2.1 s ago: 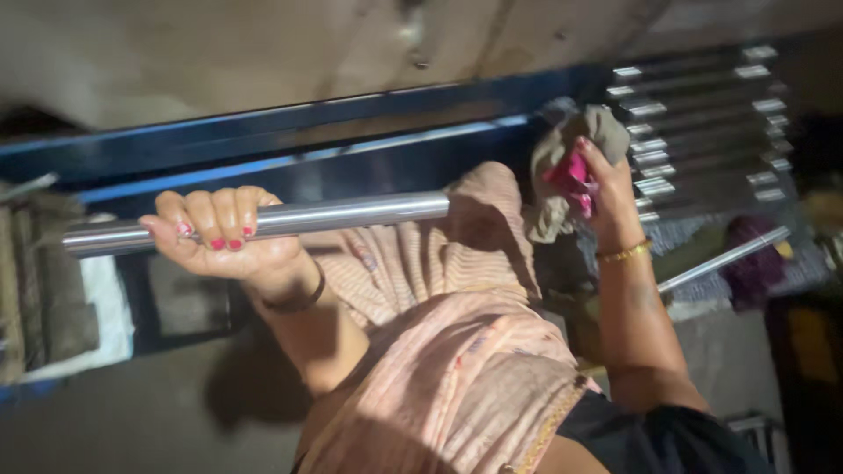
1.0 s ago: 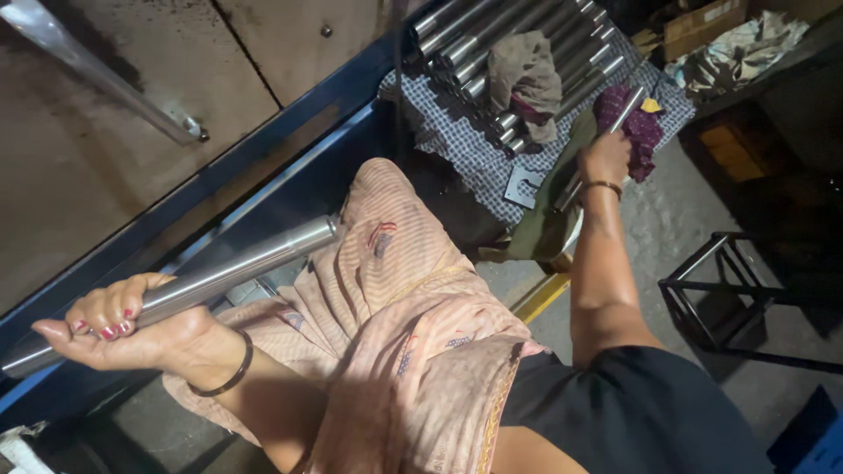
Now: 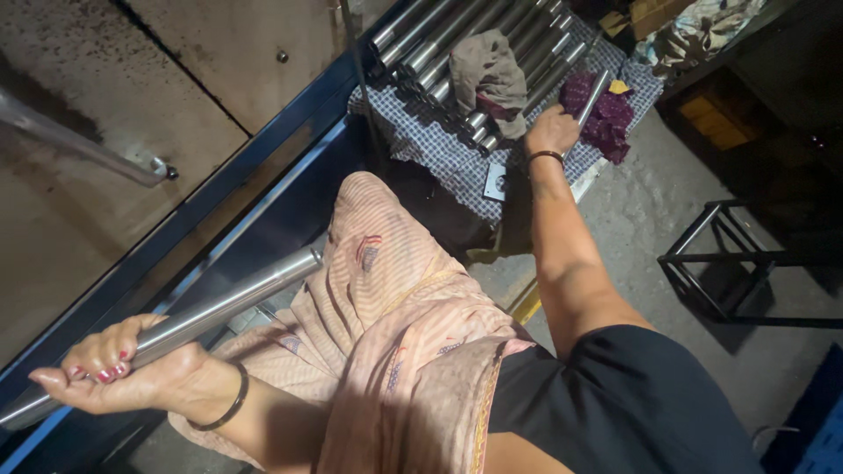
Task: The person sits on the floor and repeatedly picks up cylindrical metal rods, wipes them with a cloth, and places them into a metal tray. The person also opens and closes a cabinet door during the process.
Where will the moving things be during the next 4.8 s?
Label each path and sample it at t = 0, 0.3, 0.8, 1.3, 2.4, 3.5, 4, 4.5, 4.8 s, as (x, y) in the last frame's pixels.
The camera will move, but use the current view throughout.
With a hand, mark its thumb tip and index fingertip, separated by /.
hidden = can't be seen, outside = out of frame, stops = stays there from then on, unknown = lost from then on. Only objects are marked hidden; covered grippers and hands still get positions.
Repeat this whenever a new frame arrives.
shiny steel tube: (165, 337) (158, 340) (141, 351) (146, 350) (168, 329) (162, 308) (161, 348) (303, 265) (320, 253)
green cloth cleaning rod: (524, 178) (540, 132) (549, 104) (456, 99) (325, 298) outside outside (219, 204) (276, 156)
left hand: (30, 380)/(90, 380) (21, 388)/(81, 382) (6, 418)/(67, 409) (13, 431)/(64, 421) (14, 392)/(73, 381) (44, 333)/(93, 335) (119, 313)/(140, 334) (326, 226)/(316, 212) (350, 211)/(334, 208)
right hand: (552, 109)/(557, 109) (542, 93)/(550, 97) (565, 58)/(559, 55) (513, 59)/(500, 50) (331, 257)/(282, 226) (299, 213)/(270, 205) (264, 264)/(233, 244) (302, 148)/(280, 164) (372, 62)/(354, 88)

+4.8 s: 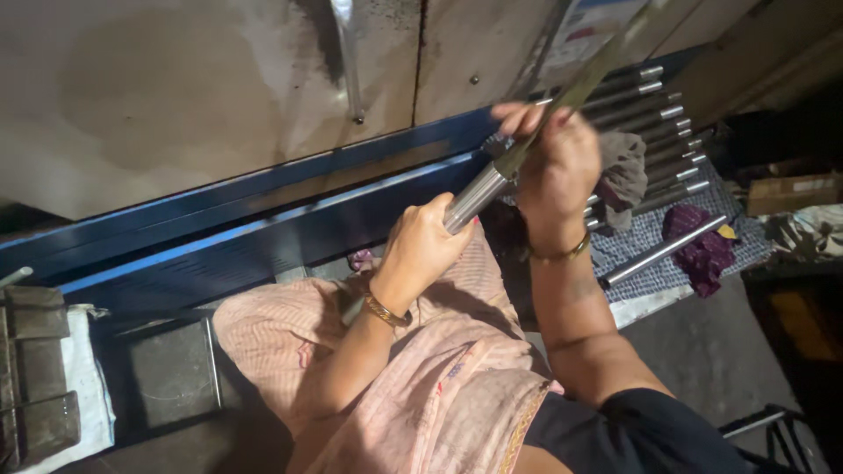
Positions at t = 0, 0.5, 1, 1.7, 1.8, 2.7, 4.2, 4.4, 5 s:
shiny steel tube: (427, 242) (416, 249) (438, 251) (334, 215) (333, 222) (290, 310) (266, 316) (269, 311) (269, 301)
green cloth cleaning rod: (553, 116) (592, 104) (593, 121) (636, 221) (640, 218) (620, 225) stops
left hand: (470, 221)/(456, 213) (462, 231)/(457, 219) (480, 234)/(469, 227) (358, 203)/(342, 205) (355, 203)/(337, 212) (324, 290)/(307, 298) (223, 283)/(239, 292) (243, 270)/(265, 275) (258, 290)/(284, 289)
right hand: (570, 111)/(540, 124) (616, 115)/(560, 97) (575, 153)/(537, 162) (705, 176)/(685, 181) (672, 174)/(664, 171) (386, 278)/(361, 242) (274, 377)/(245, 332) (258, 386)/(228, 340) (267, 350)/(243, 311)

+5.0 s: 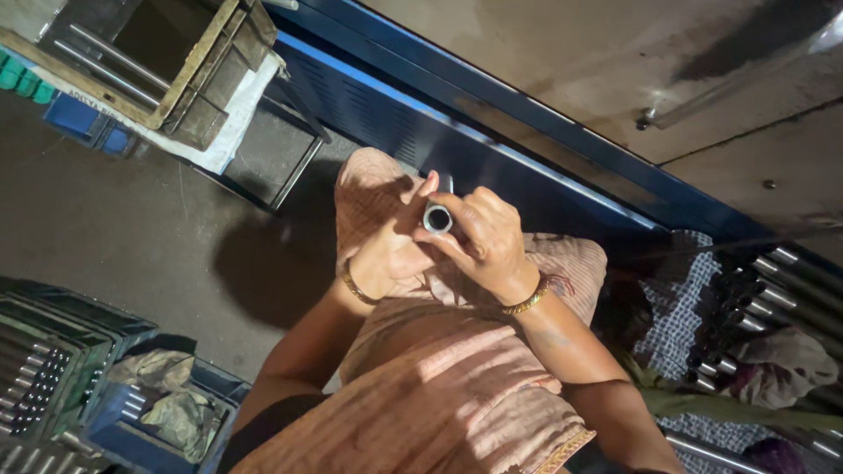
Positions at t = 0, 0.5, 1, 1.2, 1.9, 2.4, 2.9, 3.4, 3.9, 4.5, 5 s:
shiny steel tube: (441, 200) (394, 170) (354, 134) (282, 96) (125, 28) (118, 38) stops
shiny steel tube: (724, 457) (724, 457) (724, 457) (724, 457) (724, 457) (724, 457) (724, 457) (724, 457) (724, 457) outside outside
left hand: (428, 179)/(447, 196) (405, 173)/(416, 162) (388, 155)/(377, 137) (329, 132)/(317, 126) (175, 30)/(159, 47) (160, 41)/(132, 42) (124, 6)/(137, 22) outside (556, 209)/(555, 202) (621, 266)/(640, 264) (644, 325)/(665, 314)
right hand: (416, 238)/(434, 196) (400, 250)/(415, 207) (410, 244)/(417, 207) (574, 82)/(582, 60) (706, 55)/(717, 63) (707, 79)/(720, 71) (703, 80)/(718, 55) (653, 14)/outside (696, 290)/(721, 285) (699, 443)/(715, 473) (713, 459)/(736, 460)

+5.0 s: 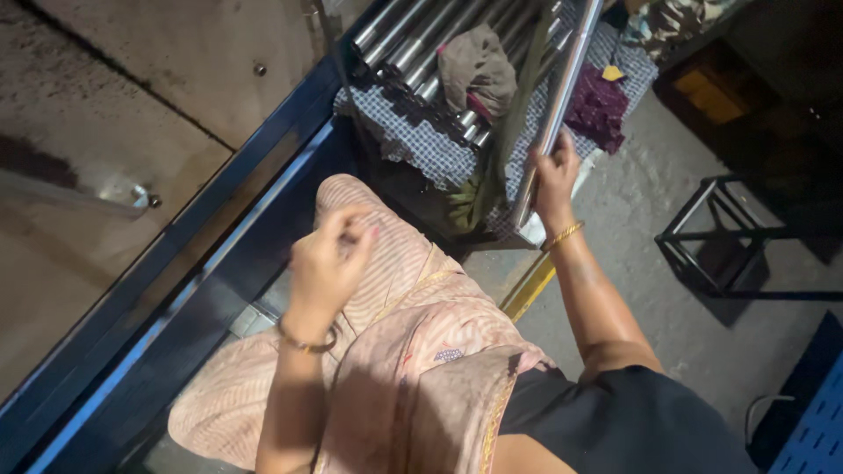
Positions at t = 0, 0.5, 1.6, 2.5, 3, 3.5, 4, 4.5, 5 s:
shiny steel tube: (556, 112) (256, 295) (122, 447) (132, 439) (100, 461) outside outside outside (311, 282)
green cloth cleaning rod: (511, 118) (511, 118) (509, 132) (384, 216) (315, 295) (301, 289) outside outside (299, 154)
left hand: (373, 230)/(365, 210) (227, 273)/(253, 272) (46, 452)/(67, 432) outside/(94, 452) (49, 464)/(86, 436) outside/(59, 468) (118, 379)/(134, 375) (116, 352)/(134, 361) (358, 241)/(338, 232)
right hand: (535, 151)/(541, 127) (408, 263)/(389, 240) (525, 76)/(496, 85) (418, 162)/(382, 166) (349, 221)/(311, 242) (451, 200)/(418, 174) (282, 247)/(239, 234) (241, 286)/(210, 259) (332, 133)/(312, 158)

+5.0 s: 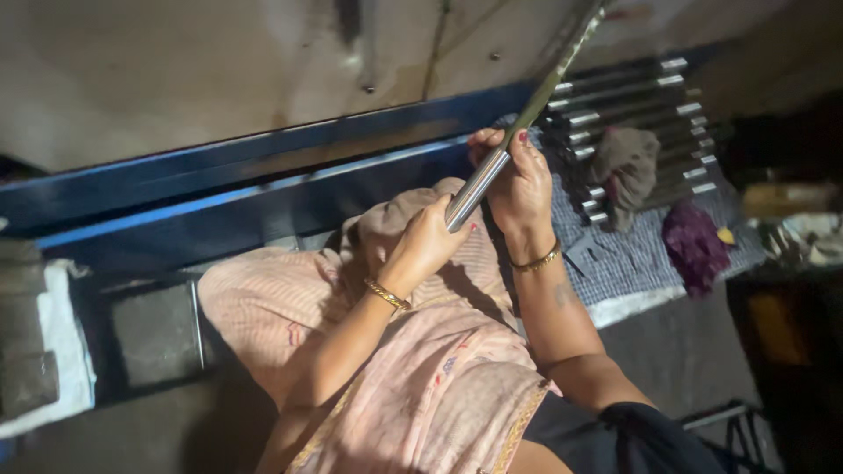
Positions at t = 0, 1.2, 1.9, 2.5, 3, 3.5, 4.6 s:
shiny steel tube: (450, 221) (419, 242) (406, 230) (315, 286) (303, 303) (308, 304) (231, 287)
green cloth cleaning rod: (524, 121) (682, 263) (610, 265) stops
left hand: (473, 226)/(459, 211) (433, 250)/(425, 231) (430, 234)/(417, 223) (327, 281)/(325, 271) (330, 292)/(312, 285) (338, 300)/(324, 291) (160, 278)/(186, 289)
right hand: (527, 131)/(497, 140) (788, 209)/(769, 207) (631, 156)/(664, 123) (363, 307)/(344, 290) (331, 340)/(304, 315) (322, 352)/(293, 320) (332, 296)/(313, 247)

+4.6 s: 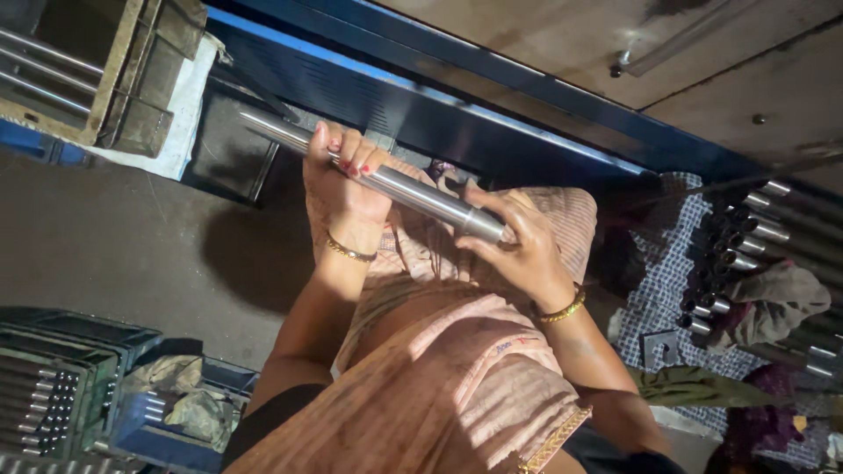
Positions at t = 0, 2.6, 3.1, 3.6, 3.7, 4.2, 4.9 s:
shiny steel tube: (375, 176) (26, 15) (38, 18) (38, 18) (38, 18) hidden hidden
left hand: (318, 125)/(333, 150) (76, 3)/(4, 7) outside outside outside (684, 46)/outside outside

